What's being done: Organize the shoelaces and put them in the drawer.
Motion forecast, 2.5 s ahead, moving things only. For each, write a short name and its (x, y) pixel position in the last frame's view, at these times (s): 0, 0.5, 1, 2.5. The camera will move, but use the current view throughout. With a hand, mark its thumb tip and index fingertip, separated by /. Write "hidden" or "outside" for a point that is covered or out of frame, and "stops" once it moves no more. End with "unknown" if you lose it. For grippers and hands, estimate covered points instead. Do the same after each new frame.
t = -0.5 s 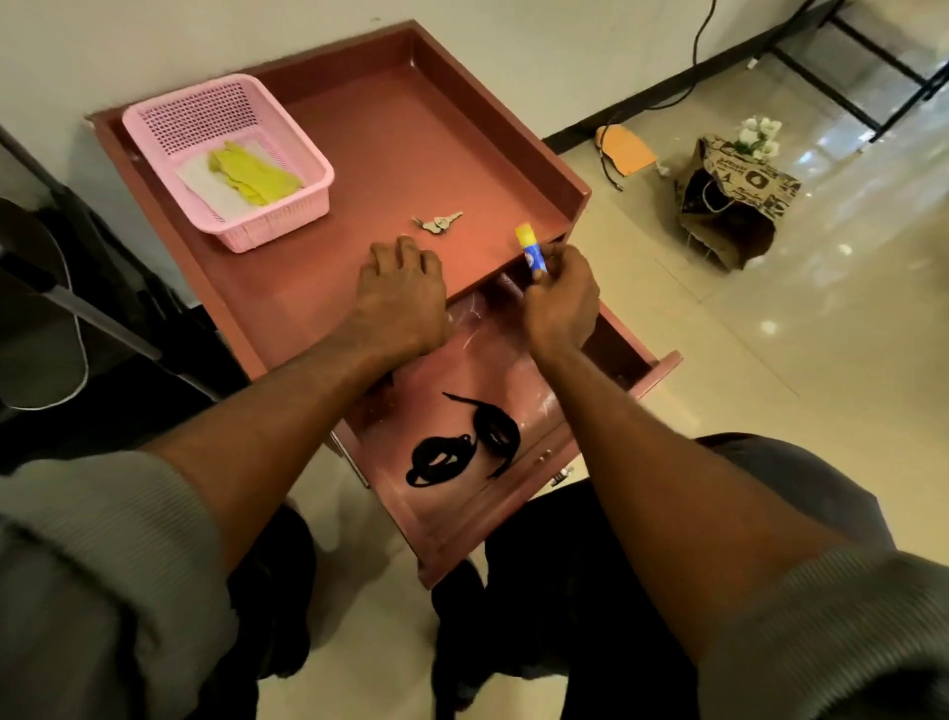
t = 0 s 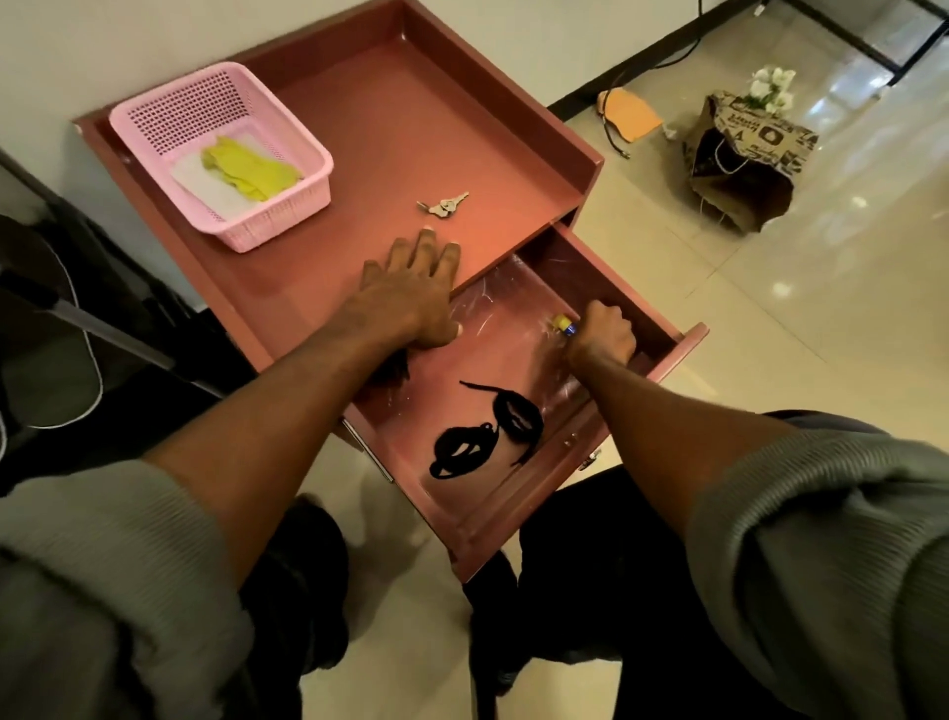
bunch of small keys: (443, 206) (440, 207) (490, 245) hidden
reddish-brown drawer: (512, 395) (512, 395) (512, 395) (497, 378)
left hand: (457, 330)/(452, 234) (429, 328)/(409, 236) (439, 322)/(418, 240) (535, 465)/(463, 316)
right hand: (588, 342)/(593, 331) (453, 218)/(444, 187) (502, 252)/(498, 254) (547, 433)/(505, 288)

